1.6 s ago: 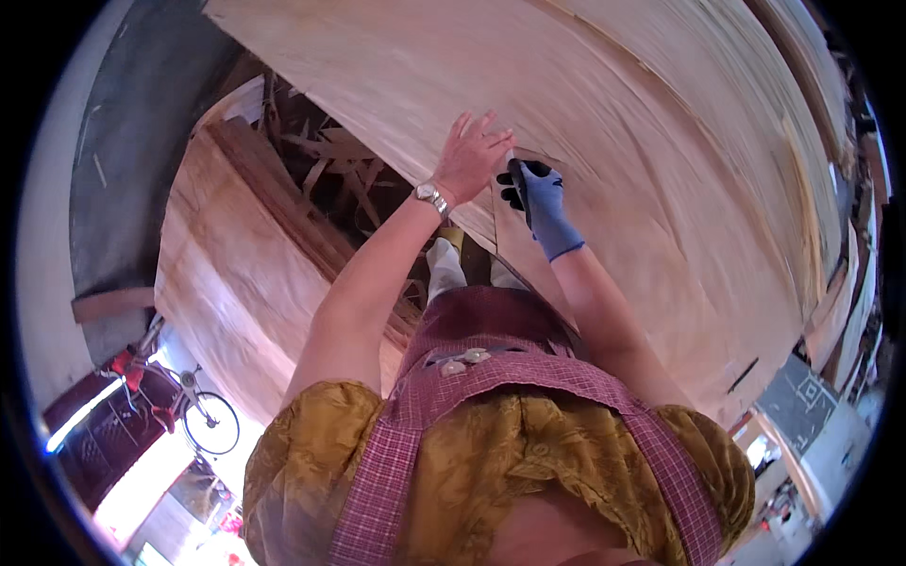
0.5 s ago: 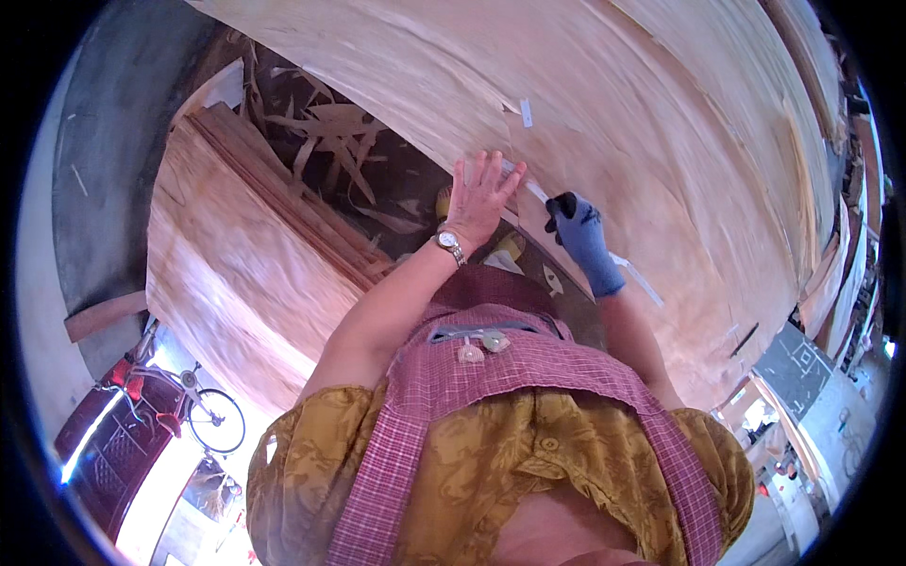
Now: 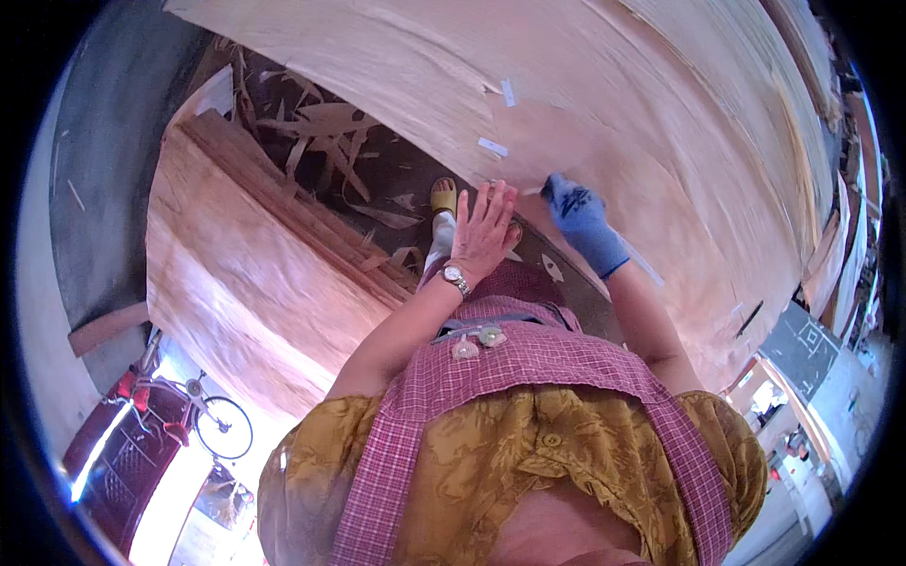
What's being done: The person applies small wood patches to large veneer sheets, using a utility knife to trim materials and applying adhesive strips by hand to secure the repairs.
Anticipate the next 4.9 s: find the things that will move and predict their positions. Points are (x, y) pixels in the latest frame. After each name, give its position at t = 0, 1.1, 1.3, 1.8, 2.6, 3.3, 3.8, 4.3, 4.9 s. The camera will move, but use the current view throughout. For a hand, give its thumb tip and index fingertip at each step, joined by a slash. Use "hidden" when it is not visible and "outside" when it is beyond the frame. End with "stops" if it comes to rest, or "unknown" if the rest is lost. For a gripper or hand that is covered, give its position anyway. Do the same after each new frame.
white adhesive tape strip: (623, 246) (624, 232) (635, 250) (665, 265) (695, 305) (733, 357) (733, 342) (755, 386) (727, 360)
left hand: (514, 233)/(513, 193) (619, 166)/(636, 147) (640, 191)/(657, 174) (683, 238)/(703, 237) (708, 262)/(725, 265) (734, 325)/(754, 321) (731, 349)/(743, 345) (771, 322)/(782, 313) (754, 305)/(755, 302)
right hand: (552, 190)/(558, 186) (652, 185)/(643, 189) (674, 212)/(669, 212) (701, 248)/(693, 247) (714, 288)/(708, 285) (735, 358)/(733, 355) (731, 344)/(732, 342) (760, 384)/(760, 375) (775, 345)/(775, 338)

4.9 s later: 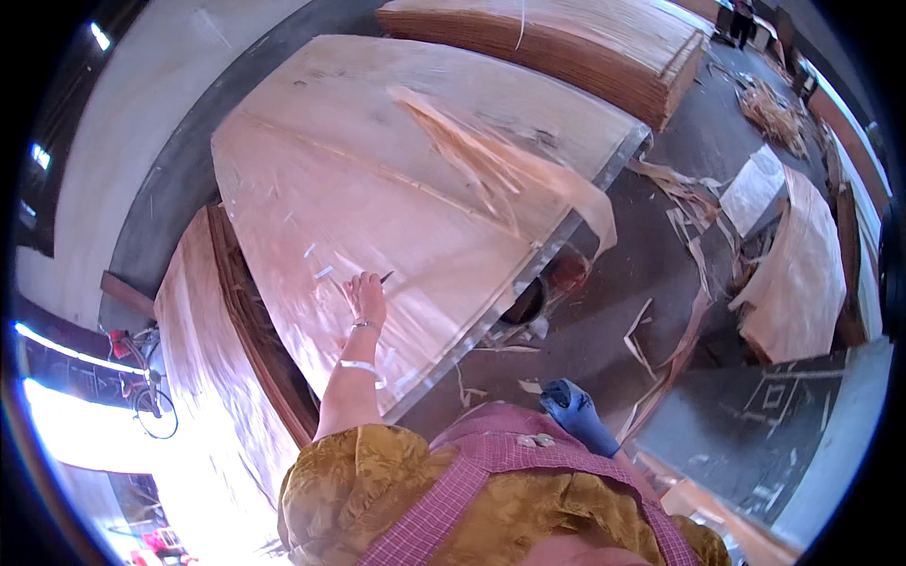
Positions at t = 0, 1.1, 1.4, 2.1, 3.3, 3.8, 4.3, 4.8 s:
black utility knife: (381, 280) (584, 105) (633, 46) outside (428, 37) (392, 49) (335, 42) (351, 59)
white adhesive tape strip: (361, 366) (654, 198) (698, 114) (592, 102) (589, 87) (588, 71) (559, 49) (523, 53)
long narrow veneer patch: (510, 158) (533, 132) (565, 83) (529, 40) (436, 100) (435, 77) (404, 57) (416, 105)
left hand: (382, 286)/(382, 282) (582, 116)/(554, 105) (626, 57)/(604, 50) (511, 62)/(520, 80) (540, 126)/(541, 126) (545, 116)/(548, 117) (511, 84)/(516, 84) (470, 91)/(476, 97)
right hand: (543, 396)/(549, 386) (674, 117)/(670, 125) (628, 68)/(621, 73) outside (430, 44)/(422, 46) (394, 55)/(384, 56) (334, 46)/(329, 47) (351, 59)/(345, 61)

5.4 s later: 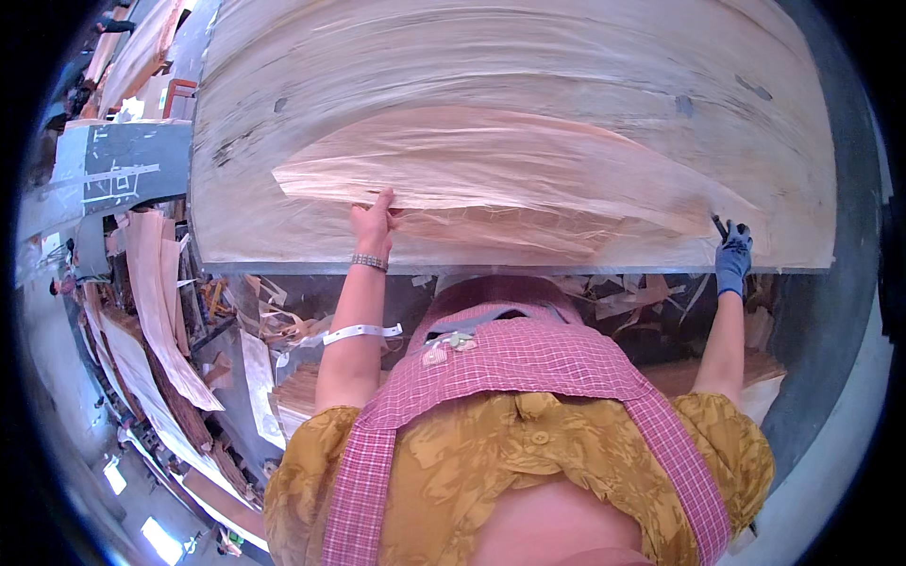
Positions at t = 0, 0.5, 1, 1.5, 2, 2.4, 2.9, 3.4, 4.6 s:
black utility knife: (722, 231) (480, 145) (402, 155) (350, 170) (497, 197) (635, 213) (419, 132) (433, 135) (702, 209)
white adhesive tape strip: (361, 330) (388, 344) (355, 336) (353, 307) (328, 296) (296, 298) (359, 293) (349, 301) (376, 279)
long narrow veneer patch: (503, 163) (464, 167) (443, 166) (440, 167) (440, 167) (440, 167) (416, 172) (518, 164) (518, 164)
left hand: (391, 189)/(385, 190) (386, 195)/(376, 206) (350, 190)/(323, 180) (323, 173)/(314, 164) (337, 175)/(300, 173) (310, 190)/(277, 187) (355, 166)/(296, 160) (359, 171)/(306, 146) (456, 166)/(431, 129)
right hand: (729, 236)/(730, 222) (492, 156)/(490, 153) (410, 170)/(417, 157) (358, 182)/(362, 168) (510, 203)/(512, 192) (640, 218)/(642, 210) (436, 137)/(436, 133) (439, 136)/(445, 126) (696, 214)/(702, 202)

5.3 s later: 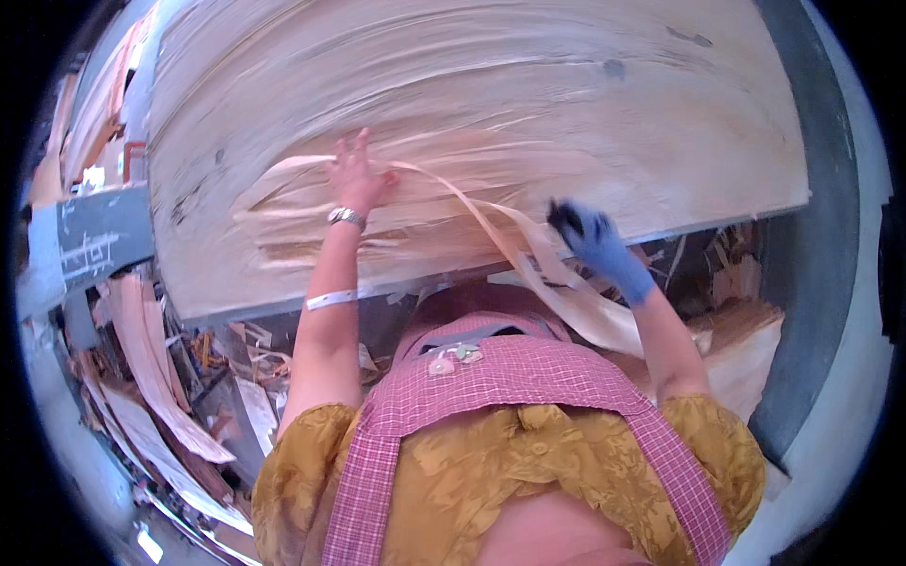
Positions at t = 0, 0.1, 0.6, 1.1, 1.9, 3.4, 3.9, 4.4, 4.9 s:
black utility knife: (559, 216) (523, 154) (512, 142) (511, 140) (518, 139) (626, 196) (601, 208) (615, 177) (413, 138)
white adhesive tape strip: (333, 299) (334, 298) (327, 468) (331, 370) (346, 327) (597, 208) (572, 191) (597, 191) (380, 136)
thin curled veneer offcut: (488, 226) (461, 209) (305, 388) (342, 313) hidden hidden hidden hidden hidden
thin curled veneer offcut: hidden hidden (387, 206) (368, 215) hidden hidden hidden hidden hidden
left hand: (395, 175)/(365, 131) (392, 173)/(363, 134) (325, 386)/(308, 379) (359, 243)/(359, 226) (355, 195)/(348, 167) (489, 208)/(498, 178) (552, 208)/(568, 177) (550, 198)/(556, 174) (392, 180)/(374, 151)
right hand: (559, 225)/(558, 210) (524, 166)/(527, 156) (510, 147)/(522, 145) (508, 146)/(522, 146) (506, 140)/(515, 141) (606, 206)/(601, 208) (585, 207)/(582, 211) (600, 191)/(599, 196) (392, 148)/(395, 152)

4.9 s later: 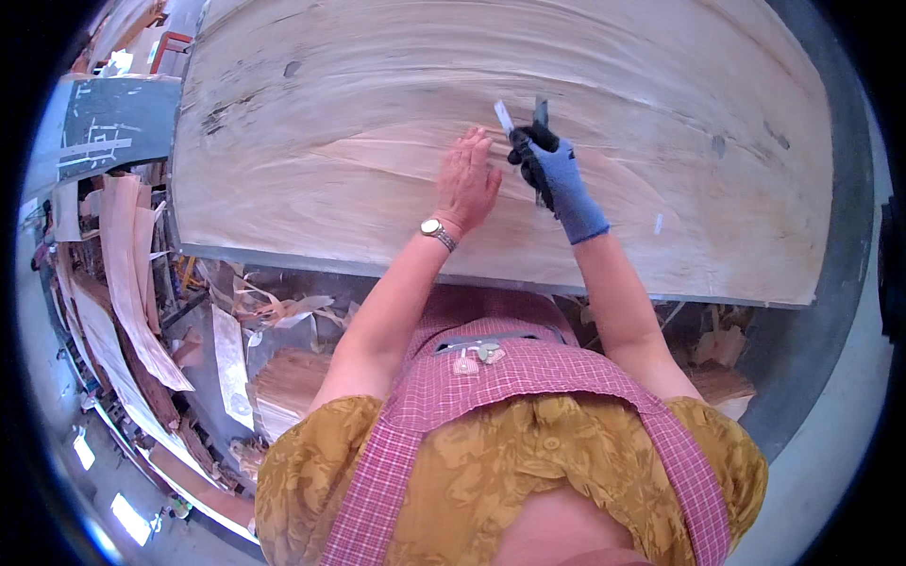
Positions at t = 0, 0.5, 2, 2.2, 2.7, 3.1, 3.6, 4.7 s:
black utility knife: (541, 136) (544, 116) (468, 164) (470, 149) (484, 166) (482, 174) (476, 208) (398, 257)
white adhesive tape strip: (505, 119) (535, 130) (457, 179) (442, 177) (461, 180) (454, 180) (441, 186) hidden
large veneer sheet: (510, 42) (510, 42) (510, 42) (510, 42) (510, 42) (510, 42) (510, 42) outside
left hand: (497, 168)/(491, 130) (494, 151)/(500, 125) (403, 153)/(371, 132) (399, 147)/(370, 126) (441, 219)/(442, 173) (440, 219)/(439, 174) (386, 215)/(379, 173) (295, 133)/(305, 124)
right hand: (516, 137)/(513, 141) (536, 129)/(545, 130) (455, 177)/(479, 163) (449, 172)/(467, 167) (472, 178)/(487, 170) (468, 184)/(487, 175) (454, 217)/(482, 193) (400, 262)/(399, 241)

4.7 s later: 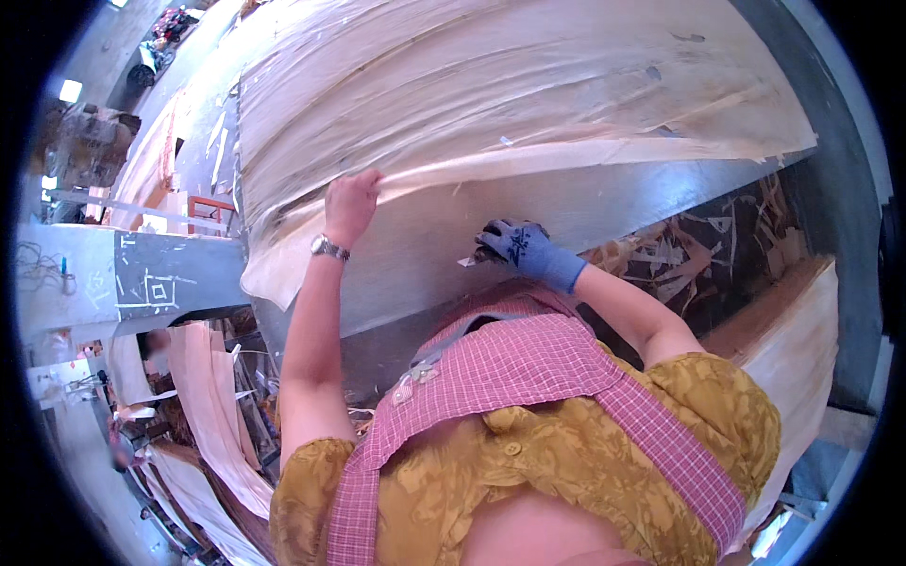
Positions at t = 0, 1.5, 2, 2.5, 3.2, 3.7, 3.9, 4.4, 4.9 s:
black utility knife: (486, 253) (547, 195) (560, 196) hidden hidden (641, 275) (662, 302) (656, 277) (633, 199)
large veneer sheet: (467, 64) (465, 59) (461, 65) (454, 92) (453, 108) (453, 108) (453, 108) (467, 94) (465, 99)
ragged veneer offcut: hidden (504, 181) (508, 183) hidden hidden (633, 258) (628, 312) (634, 319) hidden
left hand: (375, 187)/(380, 180) (370, 173)/(371, 166) (375, 186)/(376, 182) (427, 198)/(409, 173) (429, 206)/(407, 179) (438, 212)/(410, 178) (488, 274)/(486, 219) (480, 258)/(480, 246) (473, 269)/(461, 236)
right hand: (489, 256)/(482, 240) (552, 166)/(541, 176) (561, 170)/(558, 172) (571, 185)/(560, 187) (609, 189)/(598, 189) (649, 251)/(647, 248) (657, 293)/(662, 288) (648, 286)/(663, 270) (635, 204)/(640, 189)

